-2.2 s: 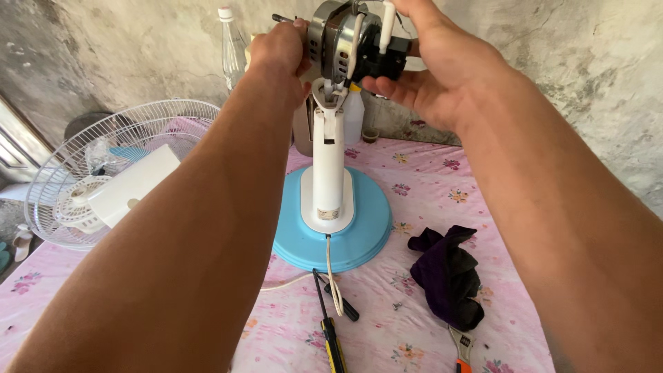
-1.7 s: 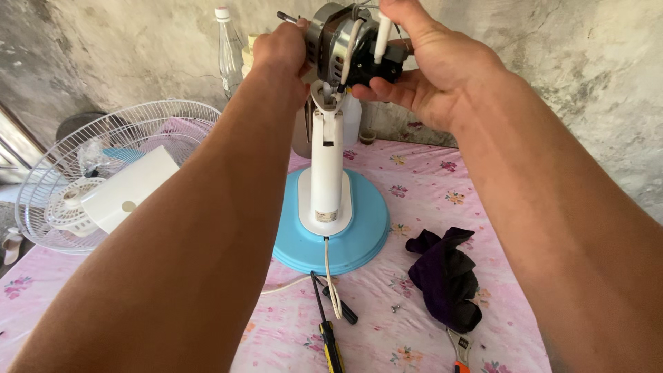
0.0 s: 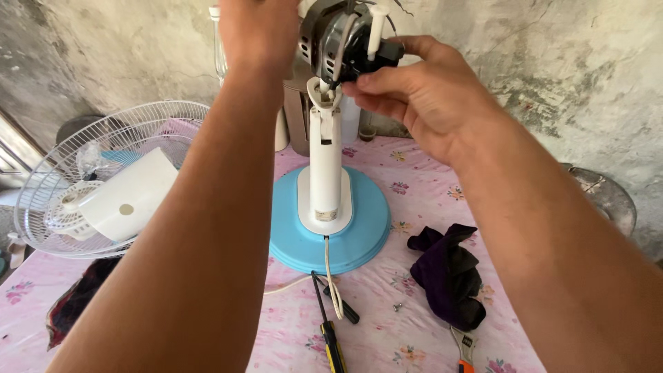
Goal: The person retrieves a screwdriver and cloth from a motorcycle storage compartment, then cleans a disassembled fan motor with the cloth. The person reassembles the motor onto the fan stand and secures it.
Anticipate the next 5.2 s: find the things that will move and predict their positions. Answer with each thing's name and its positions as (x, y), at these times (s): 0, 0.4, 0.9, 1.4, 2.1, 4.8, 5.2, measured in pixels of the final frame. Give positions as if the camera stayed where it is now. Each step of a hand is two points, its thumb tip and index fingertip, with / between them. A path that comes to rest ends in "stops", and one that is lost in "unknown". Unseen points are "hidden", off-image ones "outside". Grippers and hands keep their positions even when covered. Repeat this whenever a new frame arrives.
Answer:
table fan with blue base, white stand and exposed motor: (325, 157) (326, 159) (324, 160) (323, 161) (323, 160) (304, 157) (300, 159)
black fan gearbox with white knob: (373, 52) (390, 45) (393, 42) (391, 46) (389, 45) (386, 64) (379, 63)
left hand: outside/(294, 2) (301, 33)/(319, 44) (283, 16)/(289, 25) (287, 20)/(293, 31) (270, 22)/(277, 24) unknown
right hand: (373, 73)/(380, 43) (386, 58)/(398, 37) (390, 53)/(398, 30) (388, 55)/(395, 30) (386, 55)/(395, 30) (411, 45)/(405, 51) (404, 62)/(398, 57)

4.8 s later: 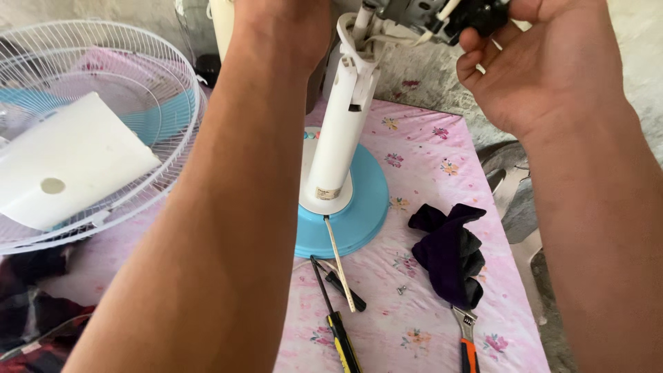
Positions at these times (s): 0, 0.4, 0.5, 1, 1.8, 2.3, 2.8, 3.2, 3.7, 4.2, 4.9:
table fan with blue base, white stand and exposed motor: (343, 130) (339, 132) (339, 133) (333, 129) (336, 130) (336, 128) (337, 133) (337, 138) (353, 146) (374, 147) (367, 150)
black fan gearbox with white knob: (479, 15) (472, 12) (471, 14) (462, 12) (469, 1) (471, 1) (466, 6) (475, 8) (501, 24) (507, 15) (505, 19)
right hand: outside (517, 16)/(495, 7) (517, 14)/(496, 7) (511, 9)/outside (511, 2)/outside outside outside (506, 1)/outside (530, 15)/(509, 14) (533, 9)/(510, 11) (539, 16)/(521, 13)

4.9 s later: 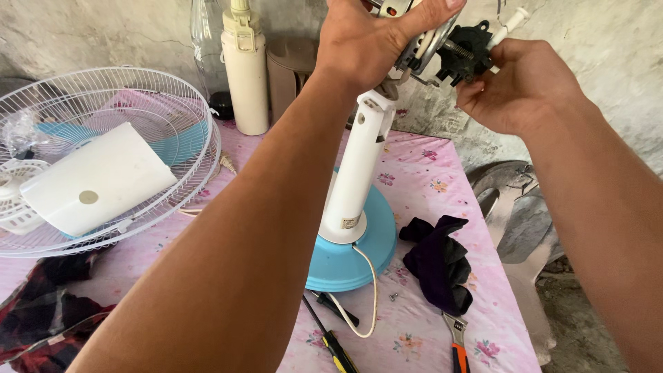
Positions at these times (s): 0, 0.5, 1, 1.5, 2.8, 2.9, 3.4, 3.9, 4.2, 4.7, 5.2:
table fan with blue base, white stand and exposed motor: (360, 159) (363, 160) (361, 160) (361, 165) (369, 194) (373, 200) (371, 173) (345, 153) (339, 157) (356, 158) (359, 163)
black fan gearbox with white knob: (466, 53) (454, 49) (456, 53) (461, 68) (468, 61) (467, 60) (469, 39) (408, 39) (392, 45) (408, 46) (395, 55)
left hand: (447, 10)/outside (449, 15)/(375, 7) (447, 20)/(378, 12) (452, 24)/(379, 14) (461, 36)/(357, 19) (461, 39)/(356, 24) (450, 36)/(365, 19) outside/(372, 24) outside/(370, 18) outside/(382, 28) (312, 57)/(302, 50)
right hand: (491, 50)/(478, 48) (474, 61)/(468, 35) (469, 63)/(471, 26) (485, 81)/(485, 41) (498, 49)/(478, 43) (499, 46)/(478, 46) (484, 37)/(478, 14) (391, 68)/(417, 23) (372, 59)/(402, 34) (387, 63)/(417, 42) (399, 85)/(411, 38)

